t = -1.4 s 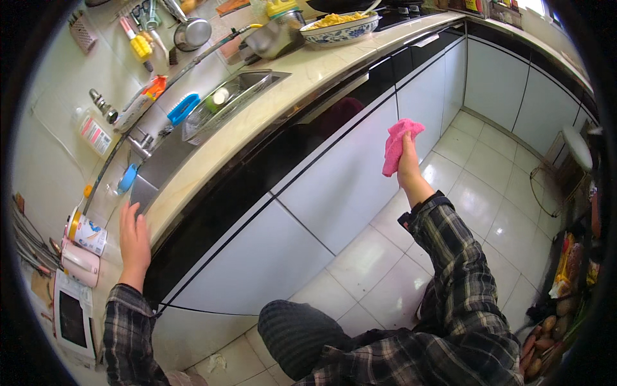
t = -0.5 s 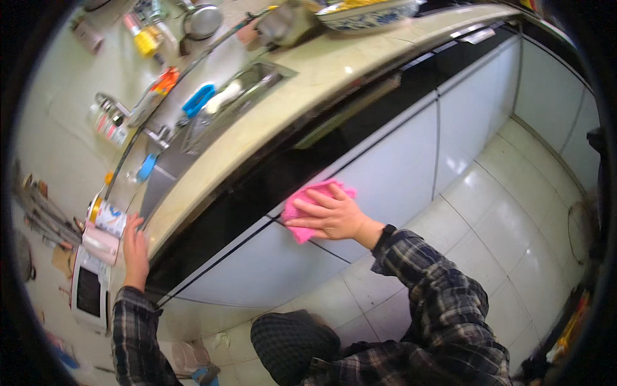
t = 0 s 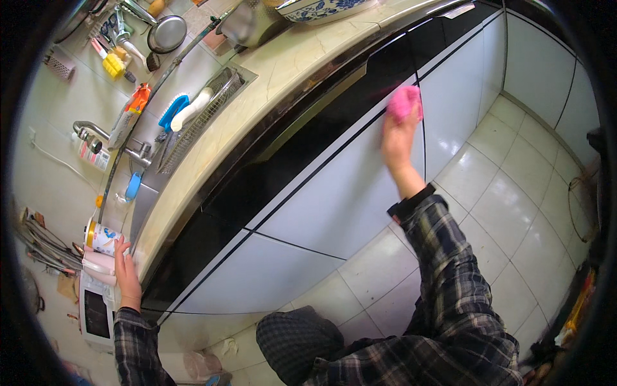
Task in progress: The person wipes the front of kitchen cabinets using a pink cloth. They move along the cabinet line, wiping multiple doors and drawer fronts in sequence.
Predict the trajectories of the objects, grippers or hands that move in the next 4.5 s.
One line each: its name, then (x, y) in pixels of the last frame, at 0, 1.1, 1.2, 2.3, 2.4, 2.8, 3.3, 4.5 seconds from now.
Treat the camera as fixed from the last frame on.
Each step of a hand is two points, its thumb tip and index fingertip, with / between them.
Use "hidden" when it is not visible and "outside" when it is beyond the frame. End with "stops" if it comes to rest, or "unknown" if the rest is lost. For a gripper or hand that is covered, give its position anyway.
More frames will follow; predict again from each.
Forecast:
pink cloth: (404, 103) (428, 103) (428, 104) (351, 113) (403, 89) (399, 97) (371, 80) (285, 189)
left hand: (128, 257)/(128, 245) (130, 264)/(134, 254) (130, 263)/(133, 253) (125, 257)/(126, 247) (125, 257)/(126, 247) (124, 256)/(126, 247) (124, 257)/(126, 250) (131, 244)/(131, 239)
right hand: (386, 112)/(398, 91) (427, 102)/(426, 90) (427, 101)/(426, 89) (346, 139)/(341, 112) (390, 106)/(404, 80) (383, 113)/(393, 92) (354, 102)/(362, 69) (284, 204)/(273, 181)

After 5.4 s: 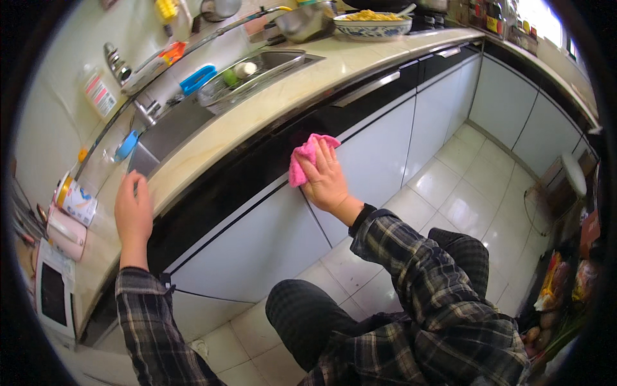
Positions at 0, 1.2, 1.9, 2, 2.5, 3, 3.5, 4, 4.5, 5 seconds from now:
pink cloth: (310, 157) (378, 110) (396, 174) (390, 184) (397, 109) (407, 152) (409, 109) (382, 198) (397, 179) (387, 198)
left hand: (141, 181)/(140, 181) (114, 204)/(120, 204) (108, 210)/(115, 207) (110, 209)/(116, 207) (115, 207)/(123, 206) (115, 205)/(122, 207) (113, 205)/(121, 209) (110, 204)/(118, 209) stops
right hand: (301, 175)/(295, 150) (358, 119)/(374, 96) (395, 170)/(396, 168) (394, 175)/(392, 174) (387, 117)/(395, 105) (401, 151)/(405, 147) (402, 116)/(410, 106) (389, 191)/(383, 190) (401, 172)/(401, 171) (393, 190)/(387, 190)

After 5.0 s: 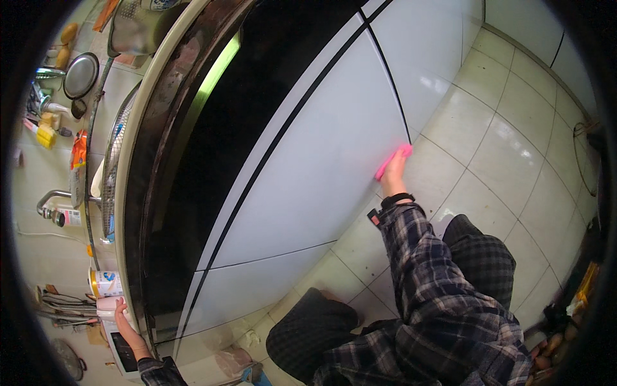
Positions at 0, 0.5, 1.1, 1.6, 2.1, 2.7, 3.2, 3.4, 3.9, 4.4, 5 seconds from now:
pink cloth: (394, 159) (385, 176) (383, 164) (312, 210) (301, 165) (264, 214) (218, 225) (244, 258) (186, 229) (204, 242) (234, 197)
left hand: (118, 312)/(125, 305) (117, 312)/(125, 305) (117, 313)/(125, 306) (120, 312)/(127, 305) (122, 308)/(127, 302) (121, 304)/(125, 296) stops
right hand: (400, 149)/(393, 146) (399, 160)/(388, 158) (384, 159)/(383, 152) (301, 236)/(291, 219) (286, 189)/(278, 164) (269, 228)/(251, 226) (233, 246)/(220, 245) (253, 266)/(236, 269) (203, 242)/(176, 248) (223, 250)/(208, 252) (245, 209)/(224, 207)

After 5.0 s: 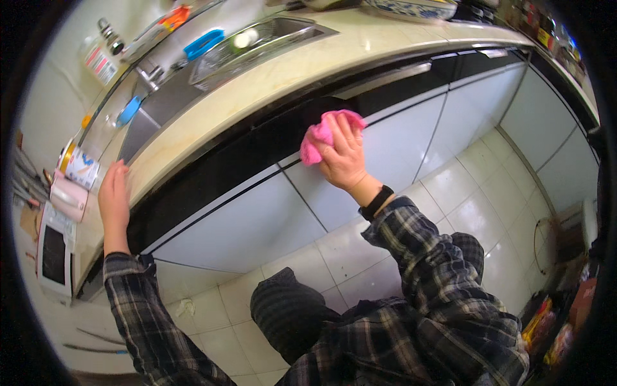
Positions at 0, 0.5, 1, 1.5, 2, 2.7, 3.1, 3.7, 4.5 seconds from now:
pink cloth: (329, 134) (406, 98) (426, 110) (402, 167) (402, 178) (347, 219) (381, 167) (344, 187) (320, 182)
left hand: (118, 169)/(124, 169) (113, 172)/(121, 173) (114, 173)/(121, 174) (106, 176)/(115, 176) (104, 179)/(114, 180) (102, 178)/(111, 175) (104, 179)/(113, 178) (104, 178)/(114, 175) (111, 170)/(120, 169)
right hand: (326, 149)/(318, 136) (394, 101)/(401, 86) (426, 103)/(424, 97) (407, 159)/(410, 156) (415, 172)/(404, 168) (360, 211)/(348, 207) (367, 177)/(372, 163) (333, 195)/(326, 186) (319, 193)/(307, 189)

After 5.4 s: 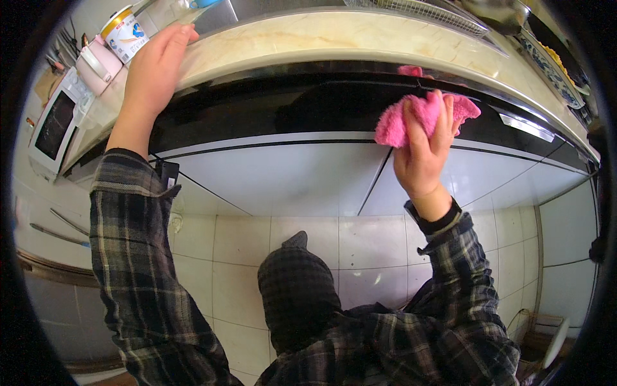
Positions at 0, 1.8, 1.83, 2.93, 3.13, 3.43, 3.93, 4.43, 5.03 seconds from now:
pink cloth: (422, 117) (442, 222) (443, 220) (424, 213) (394, 214) (408, 205) (422, 153) (421, 121) (489, 136)
left hand: (184, 29)/(189, 35) (156, 38)/(172, 37) (156, 38)/(172, 37) (146, 40)/(164, 45) (150, 42)/(166, 47) (157, 43)/(168, 48) (166, 40)/(177, 45) (191, 32)/(192, 36) (203, 32)/(201, 36)
right hand: (393, 141)/(391, 124) (444, 216)/(440, 213) (446, 215)/(443, 212) (432, 210)/(427, 204) (405, 210)/(396, 204) (418, 199)/(419, 194) (402, 165)/(409, 148) (401, 142)/(398, 119) (477, 149)/(472, 128)

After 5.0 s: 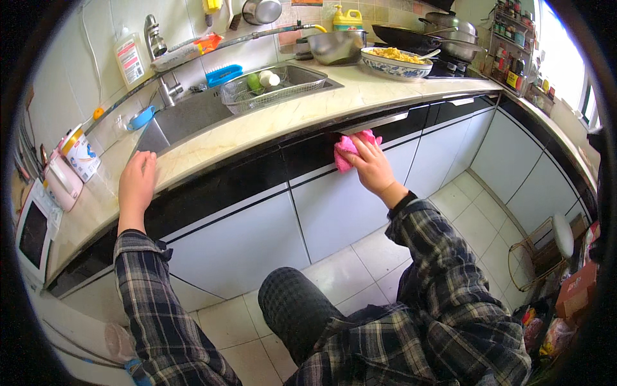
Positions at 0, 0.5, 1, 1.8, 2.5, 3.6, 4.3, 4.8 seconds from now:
pink cloth: (355, 149) (349, 132) (403, 115) (401, 116) (467, 107) (477, 112) (433, 122) (420, 152)
left hand: (152, 155)/(150, 157) (151, 154)/(149, 158) (150, 152)/(149, 158) (137, 165)/(134, 149) (344, 89)/(336, 79) (331, 95)/(322, 87) (339, 94)/(330, 90) (336, 92)/(328, 91)
right hand: (353, 162)/(339, 152) (357, 143)/(344, 134) (400, 123)/(396, 108) (398, 126)/(394, 113) (464, 115)/(466, 102) (476, 110)/(476, 105) (433, 130)/(432, 123) (419, 157)/(417, 152)

